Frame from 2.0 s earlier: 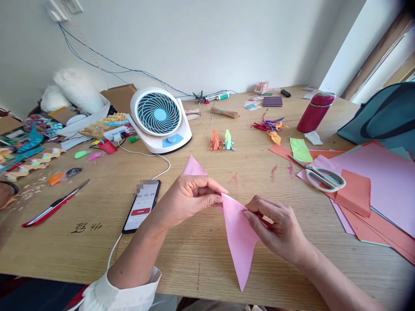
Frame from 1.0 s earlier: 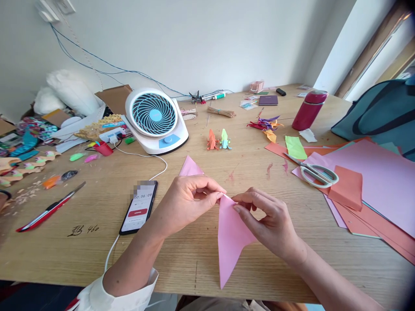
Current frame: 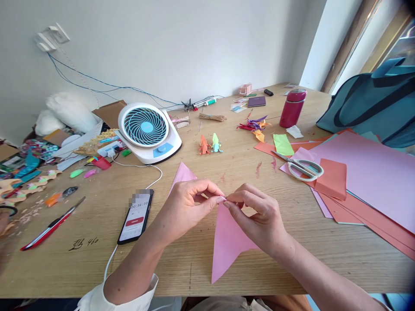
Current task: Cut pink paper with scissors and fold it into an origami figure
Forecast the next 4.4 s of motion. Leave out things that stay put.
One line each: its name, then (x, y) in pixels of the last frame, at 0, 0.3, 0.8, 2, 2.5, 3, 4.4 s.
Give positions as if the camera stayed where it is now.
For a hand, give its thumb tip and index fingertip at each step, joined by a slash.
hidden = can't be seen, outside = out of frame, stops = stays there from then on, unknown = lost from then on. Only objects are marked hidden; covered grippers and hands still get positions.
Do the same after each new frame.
large folded pink paper: (228, 236) (227, 236) (227, 236) (218, 227) (218, 226) (214, 221) (219, 216)
left hand: (223, 198)/(225, 203) (223, 197)/(222, 203) (221, 195)/(220, 202) (219, 195)/(214, 195) (207, 176)/(201, 181) (214, 184)/(208, 190) (220, 212)/(223, 195)
right hand: (228, 203)/(227, 208) (228, 202)/(227, 207) (231, 202)/(226, 205) (229, 204)/(230, 211) (230, 206)/(231, 213) (227, 203)/(228, 209) (230, 254)/(219, 233)

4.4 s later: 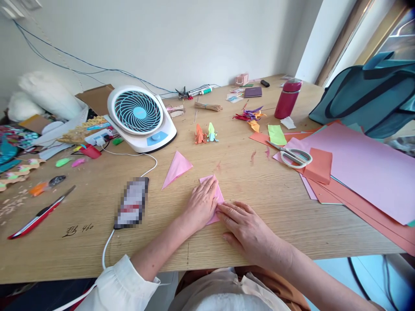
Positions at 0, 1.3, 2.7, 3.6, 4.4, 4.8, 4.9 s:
large folded pink paper: (215, 200) (220, 199) (226, 210) (215, 218) (222, 228) (221, 221) (216, 213)
white-handled scissors: (290, 155) (290, 155) (290, 155) (287, 153) (287, 145) (283, 153) (281, 156)
left hand: (216, 197)/(218, 181) (236, 213)/(224, 180) (235, 203)/(222, 178) (209, 189)/(208, 184) (225, 217)/(210, 196) (216, 208)/(212, 191) (212, 200)/(210, 191)
right hand: (224, 233)/(214, 215) (277, 231)/(266, 224) (275, 229)/(264, 222) (286, 157)/(295, 155) (286, 150)/(286, 150) (273, 160)/(272, 163) (272, 163)/(270, 166)

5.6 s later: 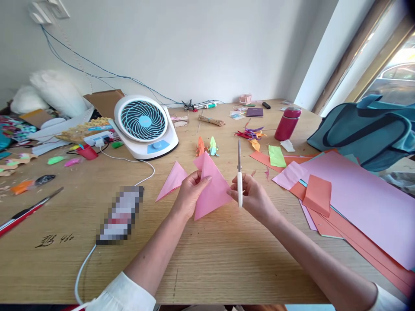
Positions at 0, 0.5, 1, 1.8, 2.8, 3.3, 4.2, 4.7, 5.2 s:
large folded pink paper: (211, 190) (200, 182) (192, 179) (191, 181) (190, 181) (191, 184) (194, 187) (196, 188) (197, 190)
white-handled scissors: (240, 177) (242, 185) (228, 206) (228, 205) (228, 206) (226, 208) (225, 207) stops
left hand: (213, 177)/(210, 180) (205, 180)/(205, 179) (193, 175)/(192, 174) (198, 182)/(197, 181) (196, 181)/(197, 181) (198, 185)/(199, 183) (201, 189)/(203, 186) (203, 191)/(206, 188) (206, 192)/(208, 186)
right hand: (226, 191)/(233, 187) (236, 190)/(236, 198) (234, 208)/(224, 227) (232, 207)/(228, 229) (231, 211)/(229, 231) (228, 212)/(228, 231) (225, 210)/(229, 230) (226, 209)/(229, 229) (226, 208)/(232, 228)

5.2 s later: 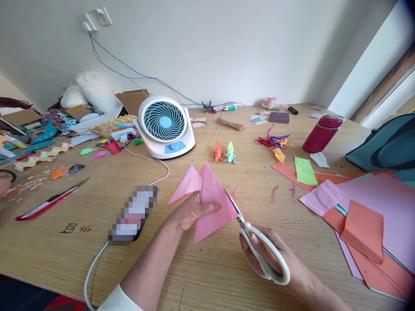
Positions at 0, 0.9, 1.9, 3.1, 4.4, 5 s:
large folded pink paper: (213, 202) (215, 206) (221, 212) (225, 219) (226, 222) (227, 222)
left hand: (223, 207)/(225, 199) (225, 214)/(228, 201) (230, 220)/(235, 213) (235, 229)/(241, 217) (225, 198)/(221, 204) (226, 198)/(221, 204)
right hand: (247, 233)/(251, 257) (246, 232)/(249, 253) (248, 230)/(249, 252) (244, 231)/(251, 248) (252, 231)/(253, 261) (252, 231)/(256, 266)

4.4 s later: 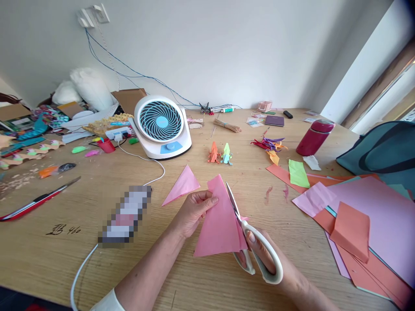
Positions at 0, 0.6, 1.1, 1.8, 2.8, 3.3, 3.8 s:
large folded pink paper: (220, 223) (222, 223) (223, 226) (225, 229) (226, 235) (230, 248) (221, 230)
left hand: (220, 198)/(216, 205) (221, 199)/(215, 205) (223, 202)/(215, 209) (225, 205)/(217, 213) (229, 210)/(218, 219) (231, 215)/(216, 222) (219, 203)/(209, 215)
right hand: (245, 232)/(246, 261) (245, 232)/(249, 266) (245, 232)/(246, 260) (246, 231)/(246, 251) (245, 226)/(247, 246) (253, 222)/(230, 227) (247, 238)/(241, 256)

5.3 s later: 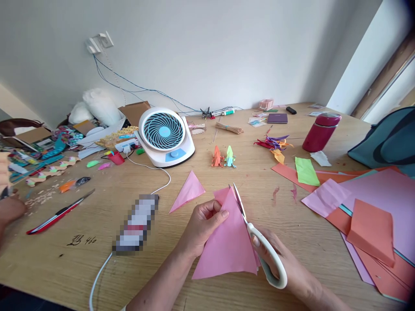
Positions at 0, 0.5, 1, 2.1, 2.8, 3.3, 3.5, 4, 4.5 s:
large folded pink paper: (228, 240) (229, 240) (229, 239) (229, 241) (229, 234) (232, 237) (234, 238) (231, 237) (244, 245)
white-handled scissors: (252, 231) (251, 230) (252, 230) (252, 230) (259, 219) (264, 211) (268, 206) (278, 195) (278, 199)
pink paper strip: hidden hidden hidden hidden hidden hidden hidden (256, 207) (312, 211)
left hand: (230, 212)/(218, 221) (231, 213)/(217, 223) (231, 213)/(220, 222) (231, 213)/(219, 223) (230, 209)/(218, 218) (231, 209)/(225, 219) (230, 209)/(225, 219) (230, 208)/(226, 216) (238, 214)/(234, 218)
right hand: (250, 235)/(250, 259) (247, 234)/(256, 255) (247, 235)/(255, 255) (249, 236)/(252, 256) (251, 222)/(253, 235) (249, 224)/(251, 217) (251, 219)/(255, 212) (268, 209)/(271, 206) (264, 214)/(271, 213)

